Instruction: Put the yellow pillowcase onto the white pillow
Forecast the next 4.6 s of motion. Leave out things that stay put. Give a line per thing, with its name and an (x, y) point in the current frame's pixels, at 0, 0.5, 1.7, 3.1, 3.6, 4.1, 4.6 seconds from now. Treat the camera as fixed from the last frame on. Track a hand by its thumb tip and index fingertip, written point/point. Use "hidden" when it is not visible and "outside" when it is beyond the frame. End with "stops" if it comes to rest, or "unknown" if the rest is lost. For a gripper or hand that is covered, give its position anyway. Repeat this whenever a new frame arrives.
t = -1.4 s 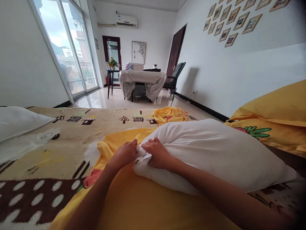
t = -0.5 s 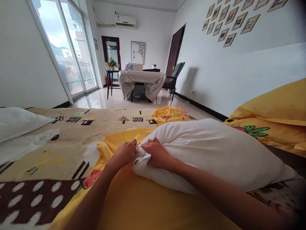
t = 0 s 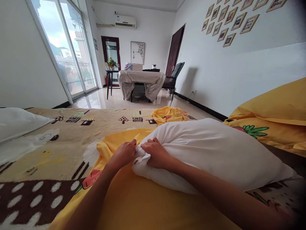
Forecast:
left hand: (133, 147)/(135, 149) (133, 147)/(135, 149) (131, 150)/(131, 153) (137, 148)/(136, 152) (136, 151)/(137, 149) (138, 150)/(138, 148) (135, 146)/(136, 145)
right hand: (149, 158)/(145, 155) (149, 159)/(145, 155) (149, 159)/(145, 155) (144, 164)/(141, 158) (145, 158)/(139, 152) (146, 160)/(140, 149) (147, 155)/(143, 147)

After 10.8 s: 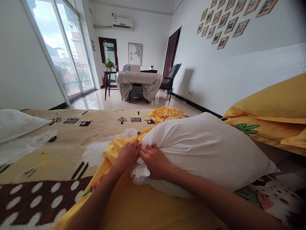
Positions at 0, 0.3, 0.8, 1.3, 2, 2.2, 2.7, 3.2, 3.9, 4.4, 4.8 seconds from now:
white pillow: (203, 153) (203, 153) (203, 153) (203, 153) (203, 154) (203, 154) (203, 154) (202, 153) (208, 149) (204, 149) (204, 147)
yellow pillowcase: (134, 197) (134, 197) (134, 197) (134, 198) (134, 198) (134, 198) (134, 198) (134, 198) (134, 204) (137, 192) (139, 190)
left hand: (139, 145)/(138, 149) (139, 145)/(139, 149) (139, 145)/(138, 149) (139, 145)/(138, 149) (139, 145)/(138, 149) (139, 145)/(138, 149) (139, 145)/(139, 149) (138, 145)/(138, 150) (141, 149)/(140, 151) (134, 150)/(138, 145) (127, 158)/(133, 144)
right hand: (142, 172)/(142, 159) (142, 171)/(142, 159) (142, 171)/(142, 159) (142, 171)/(142, 159) (142, 171)/(142, 159) (142, 171)/(142, 159) (141, 171)/(141, 159) (142, 170)/(142, 158) (134, 175)/(129, 170) (141, 154)/(137, 151) (141, 149)/(137, 146)

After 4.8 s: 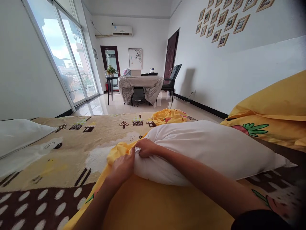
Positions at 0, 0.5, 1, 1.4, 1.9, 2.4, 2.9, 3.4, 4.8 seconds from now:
white pillow: (206, 151) (210, 152) (212, 151) (211, 151) (218, 155) (219, 155) (199, 148) (199, 154) (210, 163)
yellow pillowcase: (140, 198) (144, 206) (147, 207) (144, 204) (152, 215) (145, 201) (146, 199) (138, 198) (122, 206)
left hand: (127, 164)/(133, 150) (120, 164)/(126, 150) (128, 168)/(134, 165) (129, 183)/(129, 188) (148, 162)/(142, 173) (152, 151)/(145, 162) (157, 164)/(155, 169) (146, 155)/(144, 162) (113, 141)/(116, 139)
right hand: (141, 154)/(137, 152) (140, 155)/(136, 152) (142, 153)/(136, 150) (143, 153)/(136, 149) (137, 157)/(136, 154) (161, 179)/(154, 159) (152, 158)/(153, 160) (154, 176)/(152, 184) (141, 157)/(138, 147)

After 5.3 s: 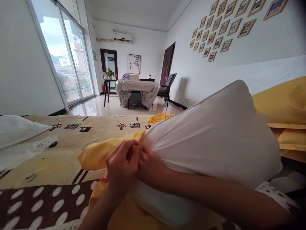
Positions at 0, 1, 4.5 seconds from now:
white pillow: (213, 152) (198, 144) (203, 139)
yellow pillowcase: (117, 198) (144, 168) (152, 150)
left hand: (135, 146)/(140, 145) (132, 150)/(132, 144) (127, 137)/(126, 140)
right hand: (132, 160)/(131, 159) (138, 147)/(139, 146) (161, 133)/(163, 137)

